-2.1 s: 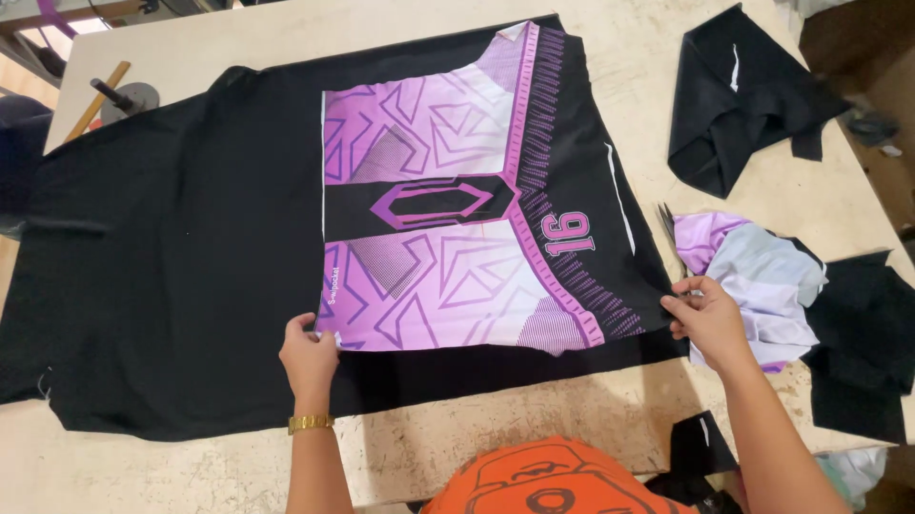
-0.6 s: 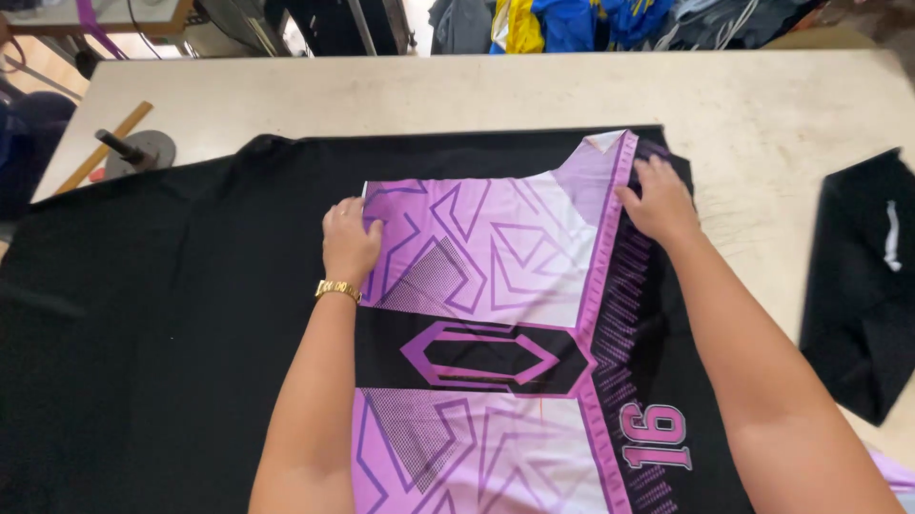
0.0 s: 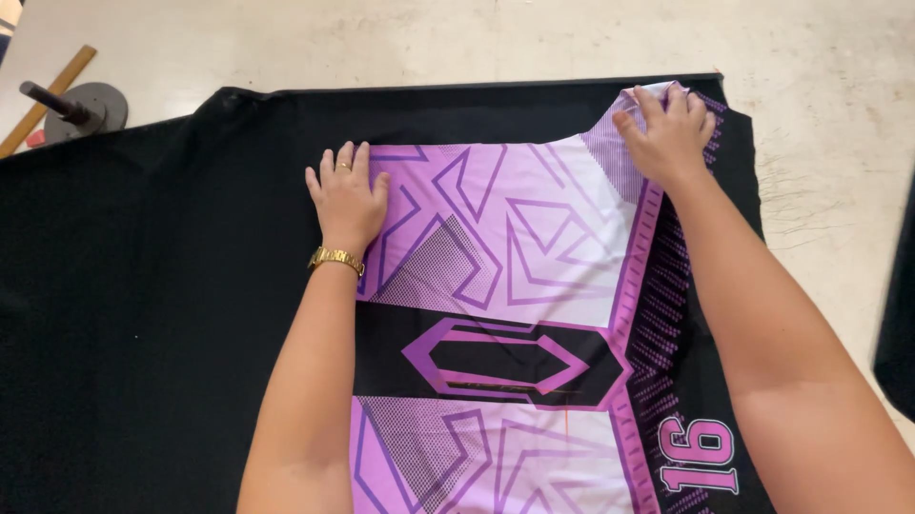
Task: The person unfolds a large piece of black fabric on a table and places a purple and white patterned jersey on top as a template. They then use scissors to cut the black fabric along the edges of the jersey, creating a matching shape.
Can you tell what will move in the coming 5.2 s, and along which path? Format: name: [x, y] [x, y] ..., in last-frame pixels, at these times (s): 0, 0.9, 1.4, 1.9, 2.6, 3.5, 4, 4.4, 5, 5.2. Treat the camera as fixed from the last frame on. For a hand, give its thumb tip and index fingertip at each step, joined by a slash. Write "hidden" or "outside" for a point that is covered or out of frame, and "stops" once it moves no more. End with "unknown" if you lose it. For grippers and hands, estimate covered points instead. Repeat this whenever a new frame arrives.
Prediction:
purple and white patterned jersey panel: [536, 361] [536, 361] [537, 372] [533, 368] [533, 363] [532, 338] [533, 352] [534, 363] stops
left hand: [385, 174]/[365, 145] [337, 165]/[339, 160] [340, 158]/[341, 157] [347, 166]/[340, 147] [322, 212]/[297, 187] outside outside outside/[290, 503] outside/[281, 465] [322, 511]/[280, 462]
right hand: [618, 111]/[639, 90] [699, 98]/[709, 85] [755, 95]/[755, 94] [682, 105]/[668, 96] [767, 151]/[798, 88] outside outside outside/[807, 513] [709, 485]/[745, 428] [706, 480]/[748, 422]

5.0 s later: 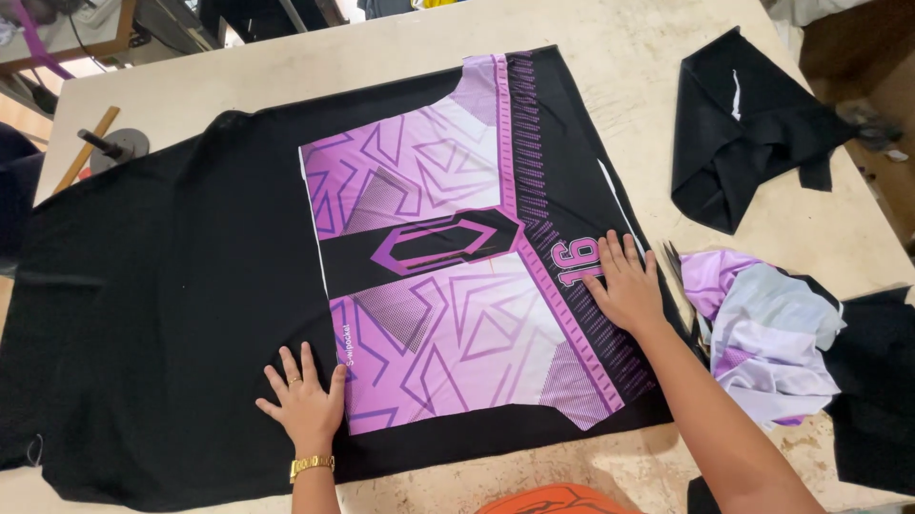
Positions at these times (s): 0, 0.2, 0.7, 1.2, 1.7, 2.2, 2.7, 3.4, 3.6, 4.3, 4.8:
black-handled scissors: [685, 293] [685, 293] [685, 293] [685, 293] [685, 293] [685, 293] [685, 293] [686, 310] [696, 313] [702, 315] [674, 317]
left hand: [341, 366]/[303, 345] [338, 361]/[302, 344] [344, 227]/[317, 209] [361, 182]/[331, 164] [361, 174]/[332, 158] [360, 195]/[327, 176] [358, 382]/[316, 362] [341, 433]/[299, 412] [341, 445]/[299, 425] [339, 448]/[293, 433] [335, 445]/[289, 437]
right hand: [585, 274]/[601, 237] [582, 271]/[602, 233] [531, 165]/[551, 133] [523, 124]/[546, 97] [531, 119]/[555, 92] [549, 161]/[573, 127] [646, 355]/[673, 314] [699, 360]/[711, 342] [729, 348]/[727, 341] [714, 345]/[719, 338] [676, 370]/[663, 349]

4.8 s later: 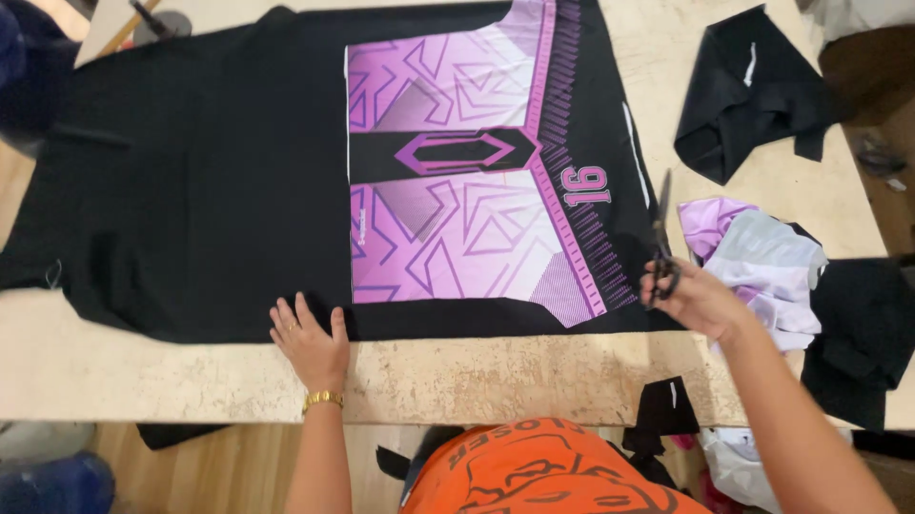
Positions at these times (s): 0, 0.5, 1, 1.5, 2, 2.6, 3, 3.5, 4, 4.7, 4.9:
black-handled scissors: [661, 250] [437, 386] [340, 390] [329, 381] [335, 353] [336, 314] [337, 300] [337, 267] [337, 239] [335, 204] [334, 199]
left hand: [338, 311]/[298, 296] [333, 342]/[320, 316] [298, 356]/[298, 333] [305, 356]/[296, 331] [307, 357]/[296, 332] [311, 354]/[297, 333] [311, 353]/[296, 334] stops
right hand: [654, 287]/[646, 271] [446, 406]/[442, 415] [342, 412]/[345, 427] [321, 399]/[331, 418] [328, 365]/[336, 386] [325, 315]/[337, 344] [324, 302]/[338, 328] [328, 271]/[339, 299] [326, 240]/[339, 268] [323, 203]/[334, 232] [324, 202]/[338, 228]

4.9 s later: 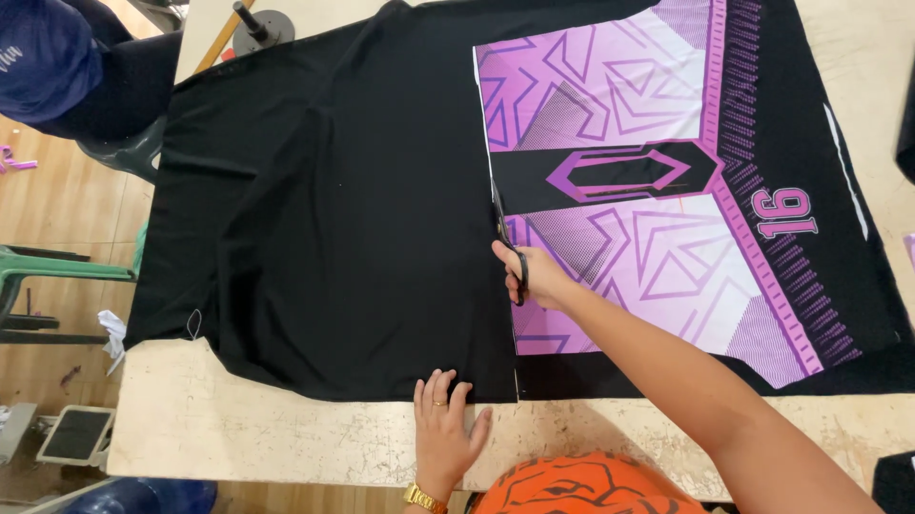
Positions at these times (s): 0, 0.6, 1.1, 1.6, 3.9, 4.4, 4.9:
black-handled scissors: [505, 237] [499, 201] [493, 174] [489, 150] [478, 67] [471, 39] [606, 197]
right hand: [492, 241]/[510, 270] [487, 199]/[503, 237] [479, 171]/[495, 207] [477, 148]/[491, 187] [464, 58]/[479, 98] [458, 32]/[474, 67] [604, 239]/[607, 235]

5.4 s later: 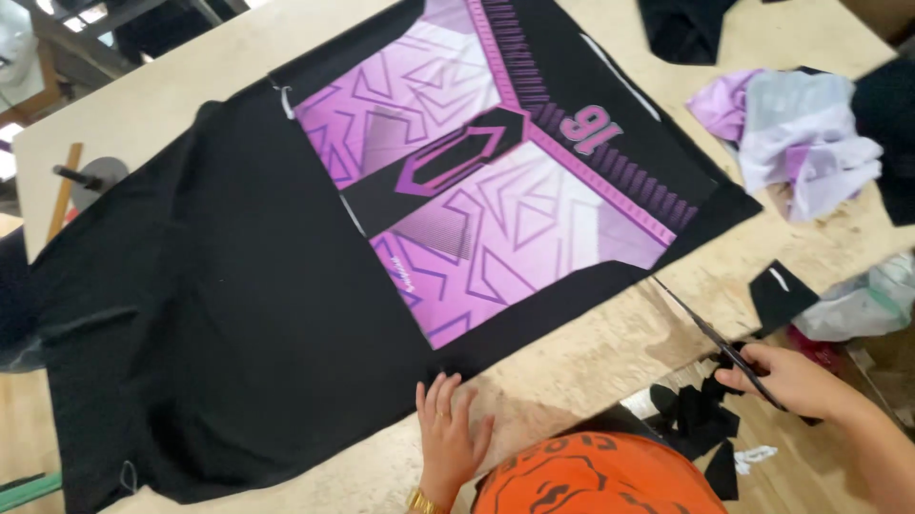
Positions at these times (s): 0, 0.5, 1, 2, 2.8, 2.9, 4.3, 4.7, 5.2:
black-handled scissors: [722, 344] [721, 306] [722, 291] [699, 265] [665, 237] [661, 236] [617, 247] [604, 256] [586, 263]
left hand: [489, 414]/[476, 392] [648, 322]/[616, 281] [657, 323]/[620, 291] [655, 318]/[623, 290] stops
right hand: [716, 374]/[743, 383] [723, 329]/[758, 335] [730, 314]/[757, 314] [716, 285]/[746, 276] [693, 249]/[709, 231] [690, 248]/[707, 227] [649, 256]/[662, 226] [623, 269]/[638, 243] [608, 278]/[623, 251]

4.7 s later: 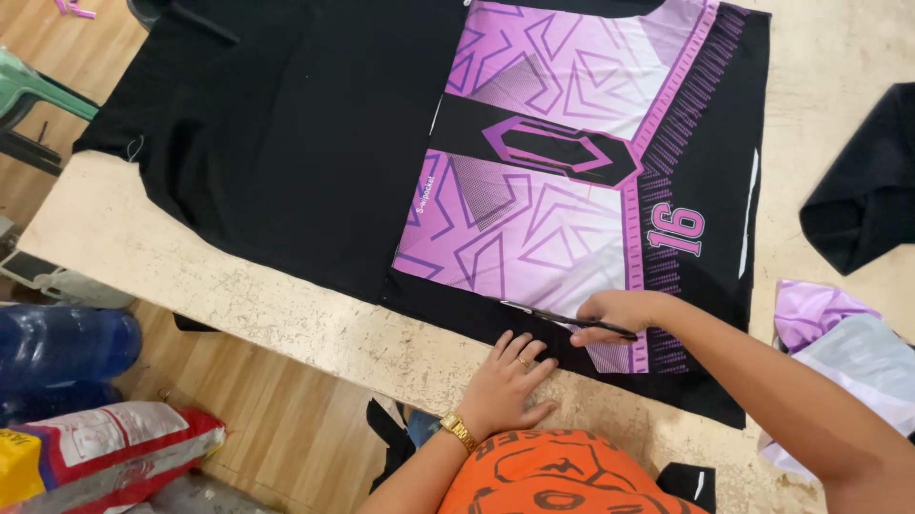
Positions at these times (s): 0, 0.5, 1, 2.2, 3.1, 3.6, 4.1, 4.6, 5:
black-handled scissors: [569, 321] [549, 312] [525, 305] [461, 284] [508, 323] [631, 401] [588, 449] [559, 444] [536, 415]
narrow black fabric strip: hidden hidden hidden [480, 321] [474, 334] [427, 376] [414, 366] stops
left hand: [559, 405]/[555, 362] [558, 405]/[555, 363] [555, 403]/[553, 363] [552, 404]/[552, 362] [469, 366]/[453, 323] [407, 338]/[398, 324] [434, 270]/[436, 231] [409, 280]/[415, 236] [406, 280]/[412, 237]
right hand: [571, 344]/[603, 338] [553, 338]/[585, 332] [528, 329]/[556, 327] [459, 302]/[496, 301] [511, 357]/[547, 350] [604, 417]/[613, 449] [570, 471]/[573, 497] [545, 459]/[537, 479] [539, 421]/[511, 435]

